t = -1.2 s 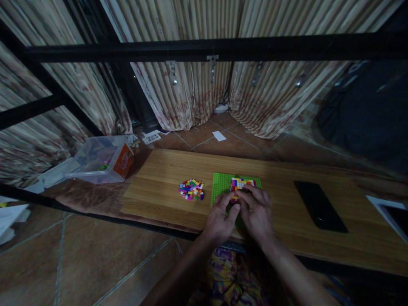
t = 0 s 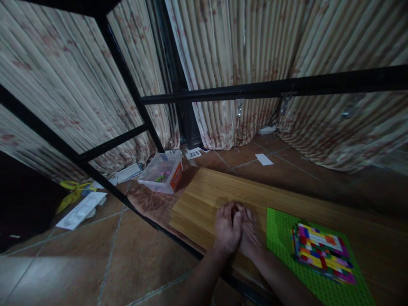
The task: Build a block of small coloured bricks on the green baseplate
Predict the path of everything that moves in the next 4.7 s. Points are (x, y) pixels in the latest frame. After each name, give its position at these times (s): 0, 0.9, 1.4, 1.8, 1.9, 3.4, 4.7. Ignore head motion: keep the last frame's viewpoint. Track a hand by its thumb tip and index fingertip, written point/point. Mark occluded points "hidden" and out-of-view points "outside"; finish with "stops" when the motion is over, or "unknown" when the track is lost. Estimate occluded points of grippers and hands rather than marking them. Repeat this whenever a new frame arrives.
left hand: (238, 214)/(236, 204) (240, 215)/(241, 207) (240, 215)/(245, 216) (239, 216)/(245, 216) (239, 216)/(245, 216) (234, 212)/(237, 207) (265, 238)/(254, 206)
right hand: (233, 219)/(227, 206) (239, 219)/(233, 212) (240, 219)/(237, 214) (242, 219)/(238, 217) (242, 219)/(237, 217) (239, 219)/(234, 218) (267, 194)/(261, 200)

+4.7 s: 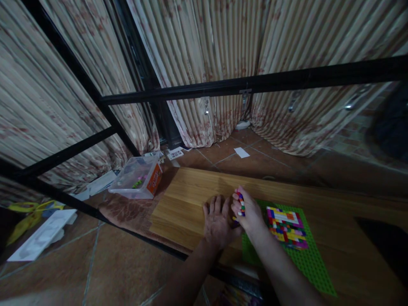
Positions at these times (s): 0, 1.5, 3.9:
handful of coloured bricks: (240, 207) (249, 248) (251, 277)
left hand: (242, 228)/(231, 199) (243, 228)/(255, 229) (260, 255)/(266, 261)
right hand: (240, 186)/(236, 193) (249, 227)/(246, 225) (288, 255)/(284, 248)

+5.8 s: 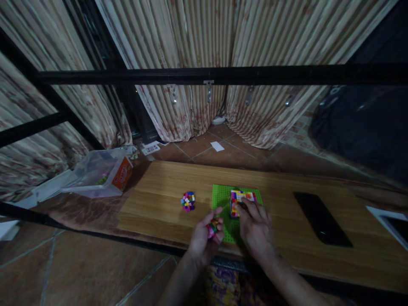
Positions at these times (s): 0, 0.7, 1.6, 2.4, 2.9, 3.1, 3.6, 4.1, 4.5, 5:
handful of coloured bricks: (214, 228) (217, 234) (227, 243) (230, 247) (219, 240) (218, 240) (216, 241) (215, 244) (216, 244) (219, 245)
small pink brick: hidden hidden hidden (236, 238) (224, 231) (223, 231) (223, 231) stops
left hand: (217, 211)/(222, 208) (219, 217)/(227, 215) (229, 225)/(234, 235) (234, 231)/(238, 245) (222, 225)/(225, 235) (221, 225)/(224, 235) (221, 225)/(224, 234) (220, 225)/(224, 235) (221, 225)/(224, 234) (224, 224)/(227, 236)
right hand: (244, 215)/(235, 204) (224, 241)/(219, 232) (236, 236)/(233, 227) (246, 231)/(241, 228) (238, 209)/(235, 207) (237, 208)/(235, 206) (239, 211)/(235, 208) (238, 212)/(233, 208) (238, 214)/(233, 208) (230, 233)/(225, 230)

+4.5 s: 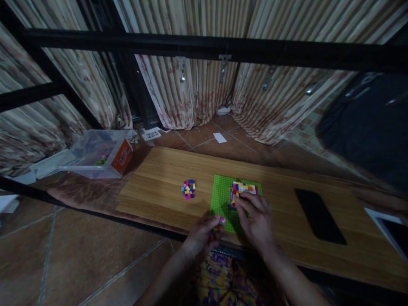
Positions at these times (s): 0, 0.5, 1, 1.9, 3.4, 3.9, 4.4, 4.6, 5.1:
handful of coloured bricks: (215, 232) (218, 233) (226, 238) (216, 230) (218, 230) (220, 231) hidden hidden hidden
small pink brick: (222, 219) (225, 218) (235, 224) (237, 199) hidden hidden hidden hidden hidden
left hand: (221, 215)/(223, 223) (225, 214)/(226, 226) (235, 222)/(235, 233) (225, 216)/(226, 223) (223, 215)/(226, 222) (224, 217)/(226, 228) (233, 222)/(229, 229) (232, 220)/(230, 227) (234, 217)/(229, 226)
right hand: (239, 205)/(234, 199) (230, 223)/(225, 219) (237, 224)/(230, 225) (239, 201)/(235, 199) (246, 209)/(236, 199) (230, 223)/(224, 219) (234, 220)/(229, 220) (236, 221)/(230, 218) (247, 201)/(240, 197)

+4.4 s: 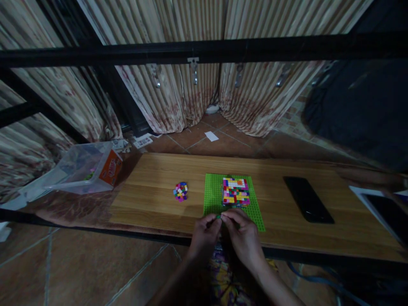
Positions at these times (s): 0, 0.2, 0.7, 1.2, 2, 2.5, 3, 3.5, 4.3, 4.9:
handful of coloured bricks: hidden hidden hidden hidden hidden (225, 235) (212, 224) (212, 222) (215, 226) (220, 238)
small green brick: (219, 217) (219, 216) (219, 215) (218, 215) (222, 217) (231, 218) (235, 192) (234, 192) hidden hidden
left hand: (224, 218)/(222, 226) (224, 217)/(223, 224) (224, 214)/(222, 223) (222, 213)/(221, 222) (225, 217)/(225, 221) (233, 220)/(232, 229) (210, 208)/(221, 211) (208, 207)/(218, 206) (209, 210)/(221, 207) (226, 220)/(229, 221)
right hand: (225, 217)/(221, 217) (227, 217)/(222, 215) (235, 196)/(230, 193) (234, 198)/(230, 195) (239, 208)/(233, 196) (237, 219)/(231, 216) (237, 195)/(234, 193) (238, 198)/(234, 195) (234, 222)/(227, 211) (235, 226)/(234, 223)

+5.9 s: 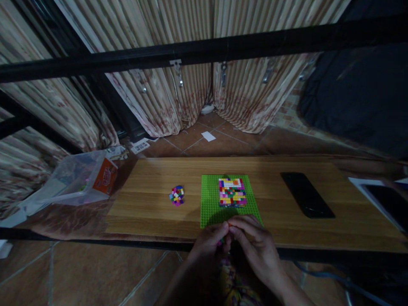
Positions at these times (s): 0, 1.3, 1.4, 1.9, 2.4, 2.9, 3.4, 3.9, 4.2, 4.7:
handful of coloured bricks: (221, 242) (216, 230) (216, 231) (216, 231) (218, 232) (224, 236) (219, 236) (219, 235) (218, 231) (217, 226)
small orange brick: (229, 225) (234, 193) (234, 193) (234, 195) hidden hidden hidden hidden hidden hidden
small yellow brick: hidden (221, 217) (221, 217) (221, 216) (223, 217) (230, 219) (239, 197) (240, 197) (239, 197) hidden
left hand: (227, 221)/(228, 242) (218, 212)/(226, 218) (218, 211)/(225, 217) (217, 212)/(225, 217) (219, 210)/(229, 216) (226, 213)/(233, 226) (224, 215)/(232, 222) (224, 215)/(231, 222) (219, 213)/(228, 219) (212, 209)/(225, 206)
right hand: (233, 230)/(226, 223) (238, 198)/(233, 193) (238, 198)/(233, 193) (238, 201)/(233, 196) (240, 205)/(236, 196) (235, 222)/(229, 218) (242, 198)/(238, 195) (243, 198)/(239, 195) (246, 203)/(237, 195) (247, 204)/(237, 197)

